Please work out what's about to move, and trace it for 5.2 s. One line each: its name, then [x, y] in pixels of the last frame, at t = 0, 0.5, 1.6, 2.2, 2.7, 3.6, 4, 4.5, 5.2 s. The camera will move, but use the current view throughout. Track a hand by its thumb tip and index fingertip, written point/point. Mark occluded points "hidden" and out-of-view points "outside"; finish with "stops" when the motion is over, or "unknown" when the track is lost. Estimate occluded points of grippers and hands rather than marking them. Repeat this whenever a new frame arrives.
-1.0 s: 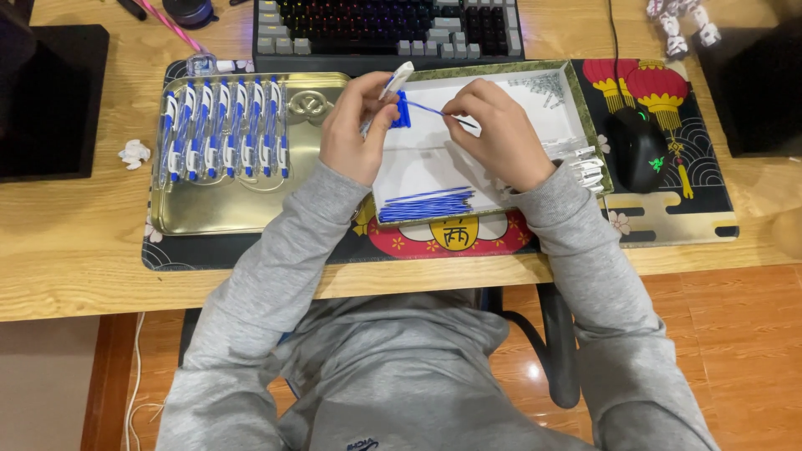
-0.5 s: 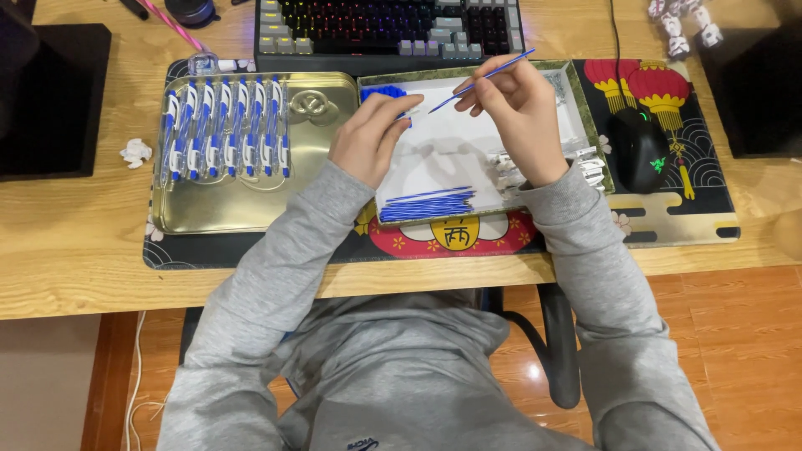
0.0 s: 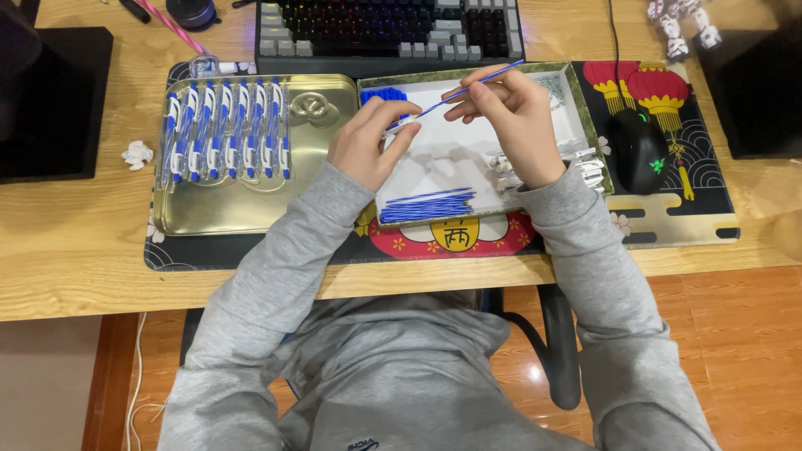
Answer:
clear pen barrel with white clip: [393, 127] [386, 123] [388, 125] [394, 128] [401, 133] [398, 132] [386, 128] [380, 126] [376, 125]
short blue pen plunger: hidden hidden hidden hidden [447, 112] [435, 111] [430, 104] [429, 102] [421, 98]
left hand: [414, 125]/[417, 113] [404, 115]/[408, 110] [407, 119]/[404, 111] [414, 125]/[408, 117] [418, 132]/[415, 124] [411, 130]/[412, 125] [408, 119]/[411, 115] [406, 117]/[409, 111] [399, 112]/[400, 109]
right hand: [471, 83]/[465, 86] [462, 92]/[454, 94] [415, 144]/[401, 123] [425, 140]/[410, 105] [455, 133]/[450, 130] [442, 126]/[426, 91] [429, 105]/[447, 88] [430, 103]/[447, 92] [435, 96]/[439, 90]

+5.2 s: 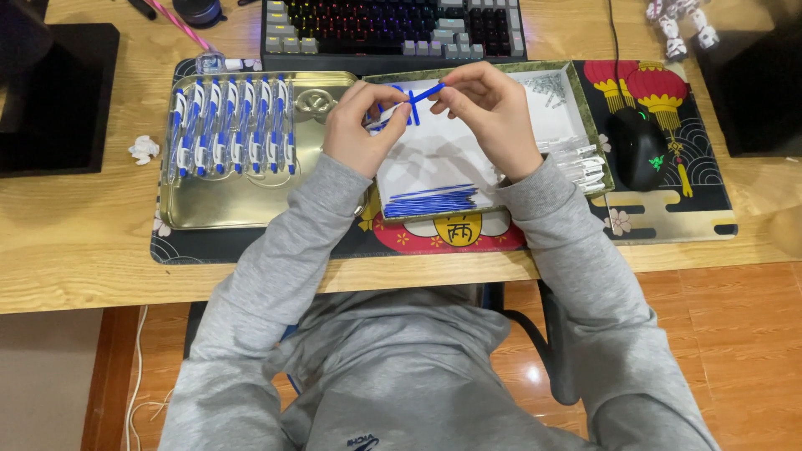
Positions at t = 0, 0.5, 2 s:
right hand: [441, 90]/[445, 84] [441, 93]/[443, 89] [413, 133]/[396, 92]

